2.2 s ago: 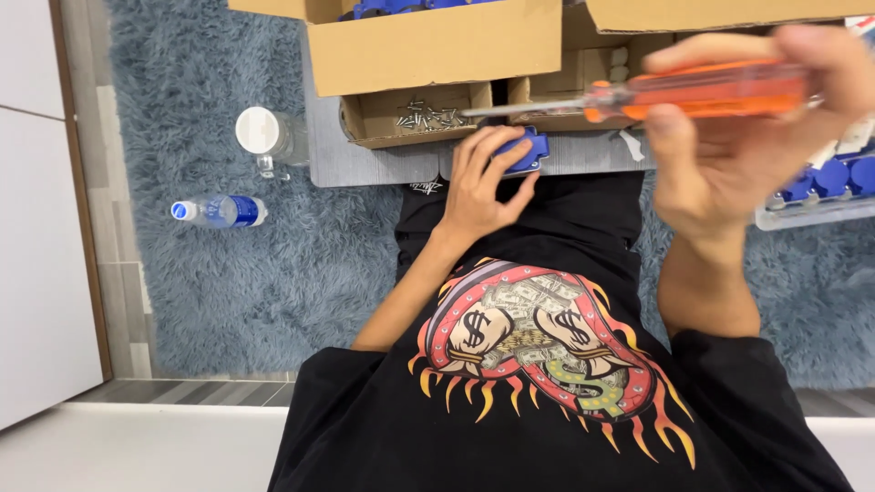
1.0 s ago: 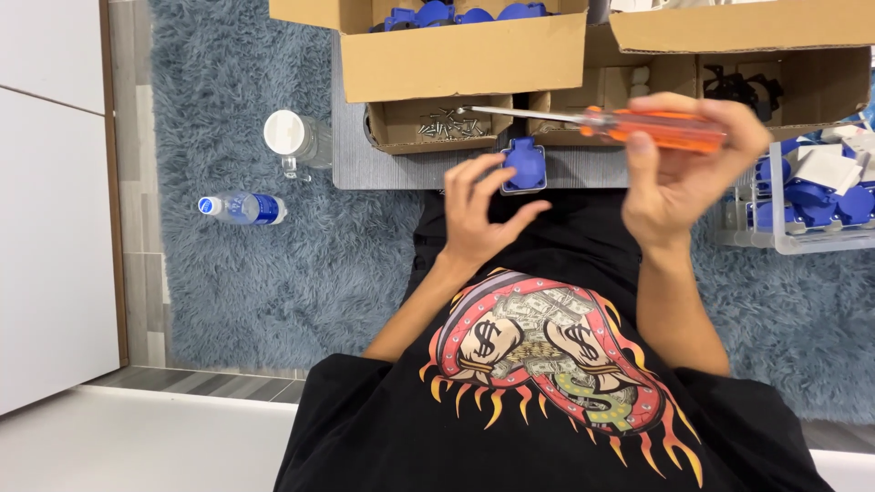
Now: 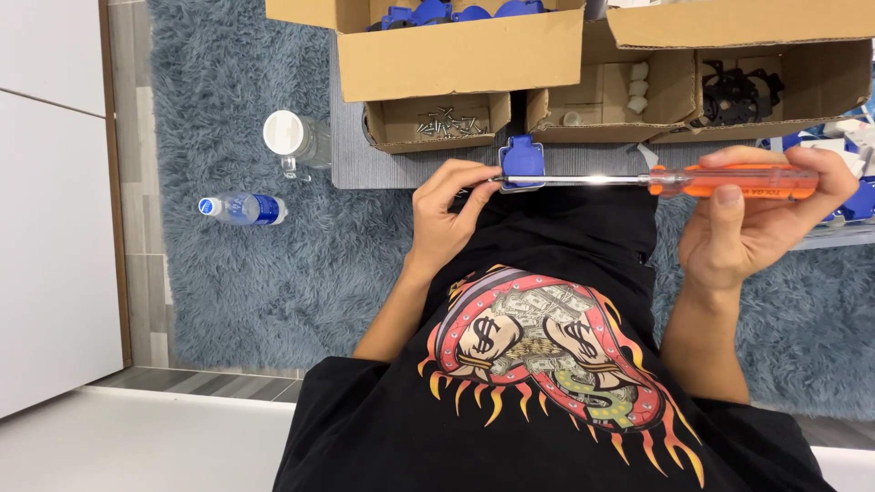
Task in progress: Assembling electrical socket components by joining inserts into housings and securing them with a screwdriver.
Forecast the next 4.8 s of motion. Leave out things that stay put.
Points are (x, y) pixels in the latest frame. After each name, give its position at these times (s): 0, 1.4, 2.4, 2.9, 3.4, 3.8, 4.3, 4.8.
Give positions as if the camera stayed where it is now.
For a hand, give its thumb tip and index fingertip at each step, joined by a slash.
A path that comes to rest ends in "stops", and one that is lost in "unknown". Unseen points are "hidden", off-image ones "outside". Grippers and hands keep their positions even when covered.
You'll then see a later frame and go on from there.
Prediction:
orange-handled screwdriver: (663, 180) (659, 130) (626, 130) (623, 137) (630, 137) (621, 138) stops
small silver screw: (495, 179) (542, 174) stops
left hand: (495, 181)/(498, 171) (537, 194)/(525, 146) stops
right hand: (731, 181)/(794, 163) (667, 126)/(778, 56) (584, 126)/(686, 58) (642, 153)/(649, 79) (572, 143)/(658, 75) (642, 158)/(645, 71) (572, 145)/(651, 72) (624, 154)/(635, 70)

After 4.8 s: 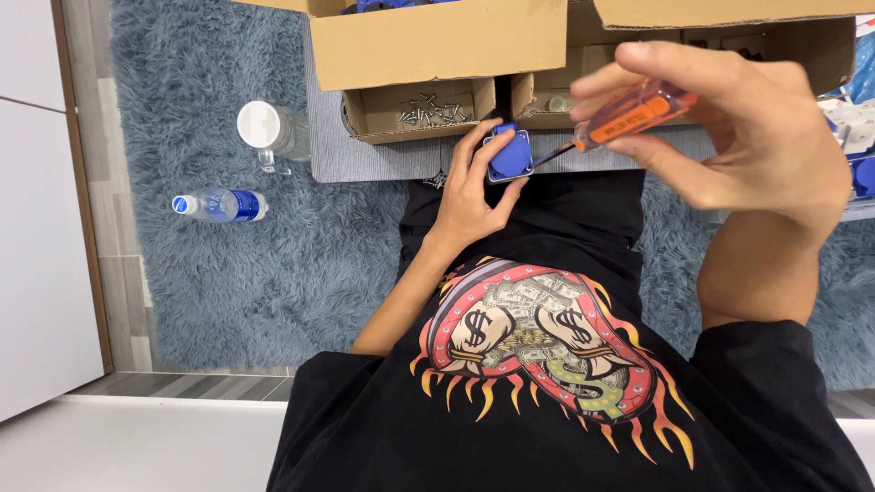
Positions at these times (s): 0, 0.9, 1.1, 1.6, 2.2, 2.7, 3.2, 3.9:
right hand: (615, 141)/(626, 51) (625, 136)/(630, 45) (591, 136)/(623, 56) (540, 143)/(630, 57) (582, 135)/(619, 54) (543, 147)/(626, 57) (584, 151)/(606, 73) (610, 150)/(613, 71)

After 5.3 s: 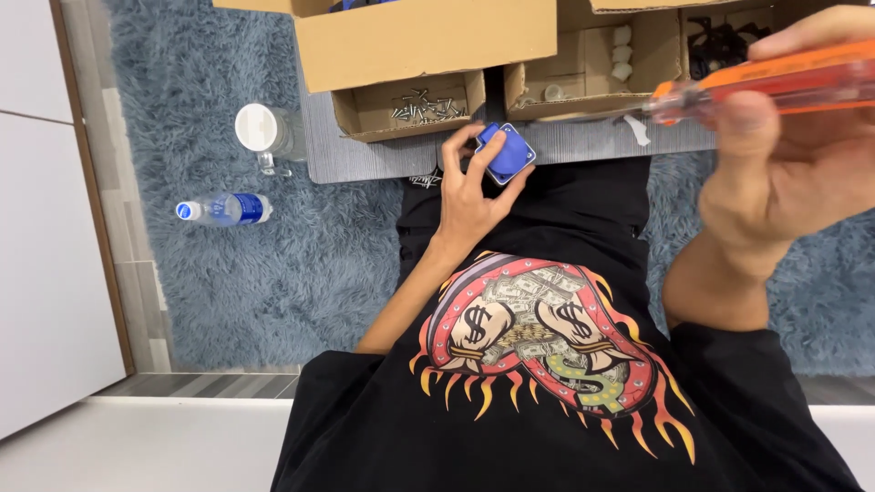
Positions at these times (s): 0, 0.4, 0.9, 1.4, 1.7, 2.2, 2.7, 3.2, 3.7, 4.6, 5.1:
orange-handled screwdriver: (704, 98) (634, 95) (517, 84) (579, 104) (627, 137) (618, 161) (629, 166) (640, 166) (652, 162) (671, 142) (675, 85)
small silver screw: hidden hidden hidden (444, 89) (449, 121) (442, 168) (452, 178) (461, 186) (474, 192) (481, 192) (546, 154)
left hand: (526, 170)/(501, 136) (517, 179)/(504, 140) (519, 169)/(499, 139) (512, 174)/(485, 141) (459, 178)/(437, 148) (444, 172)/(446, 160) (452, 179)/(453, 170) (462, 189)/(462, 180) (474, 198)/(475, 190) (488, 199)/(489, 184) (526, 182)/(509, 141)
right hand: (745, 78)/(758, 55) (668, 91)/(771, 50) (517, 96)/(547, 58) (611, 105)/(665, 90) (698, 139)/(759, 123) (696, 157)/(752, 131) (708, 157)/(766, 133) (725, 152)/(779, 125) (734, 145)/(788, 114) (733, 133)/(825, 70) (684, 64)/outside

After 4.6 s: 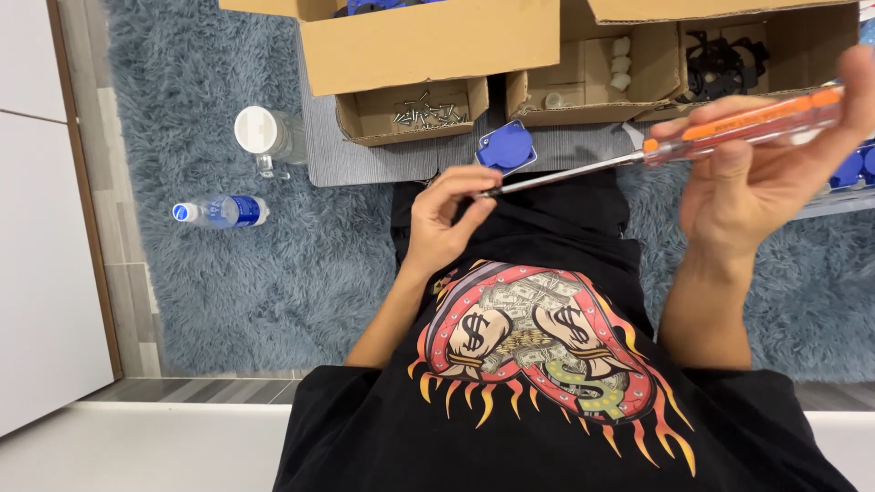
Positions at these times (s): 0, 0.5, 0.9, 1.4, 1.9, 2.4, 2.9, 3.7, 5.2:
orange-handled screwdriver: (670, 146) (678, 89) (654, 79) (627, 76) (635, 70) (632, 78) (625, 77) (619, 81) (629, 92)
small silver screw: (483, 194) (551, 156) (550, 152) stops
left hand: (489, 201)/(490, 186) (526, 185)/(510, 144) (518, 175)/(511, 141) (530, 177)/(508, 130) (533, 177)/(509, 131) stops
right hand: (730, 139)/(819, 78) (686, 69)/outside (652, 75)/outside (617, 78)/outside (566, 73)/outside (640, 91)/outside (584, 63)/outside (588, 106)/outside (566, 92)/(648, 16)

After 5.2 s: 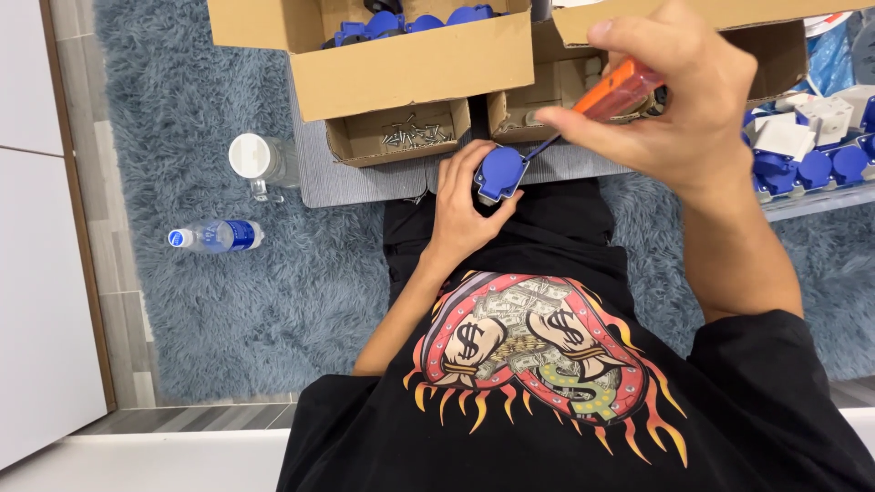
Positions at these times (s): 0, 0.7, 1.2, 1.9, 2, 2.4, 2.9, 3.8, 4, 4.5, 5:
orange-handled screwdriver: (592, 107) (582, 113) (581, 118) (578, 123) (570, 124) (571, 148) (576, 125) (569, 124) (562, 128) (563, 120) (562, 135)
small silver screw: (525, 160) (530, 166) (538, 185) (533, 188) (532, 180) (532, 197) (530, 187) (527, 188) stops
right hand: (536, 109)/(601, 39) (572, 137)/(583, 41) (547, 124)/(555, 41) (530, 120)/(548, 42) (527, 122)/(551, 49) (579, 148)/(554, 59) (523, 119)/(569, 27) (534, 118)/(546, 39) (541, 129)/(544, 39) (541, 131)/(543, 46) (572, 138)/(550, 58)

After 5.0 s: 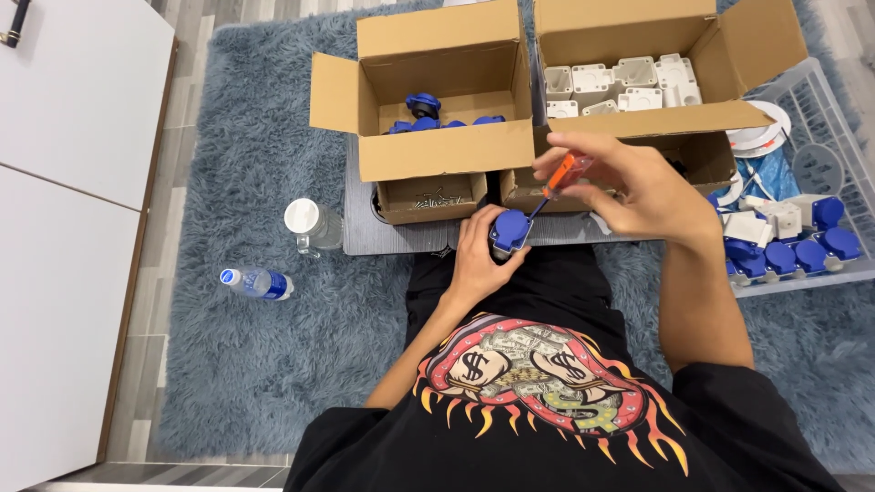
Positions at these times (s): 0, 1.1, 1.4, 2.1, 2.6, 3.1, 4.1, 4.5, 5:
right hand: (563, 190)/(546, 135) (550, 184)/(547, 129) (531, 176)/(545, 130) (558, 185)/(550, 127) (536, 174)/(564, 130) (560, 196)/(556, 145) (541, 198)/(552, 151) (539, 164)/(575, 140) (558, 162)/(612, 136)

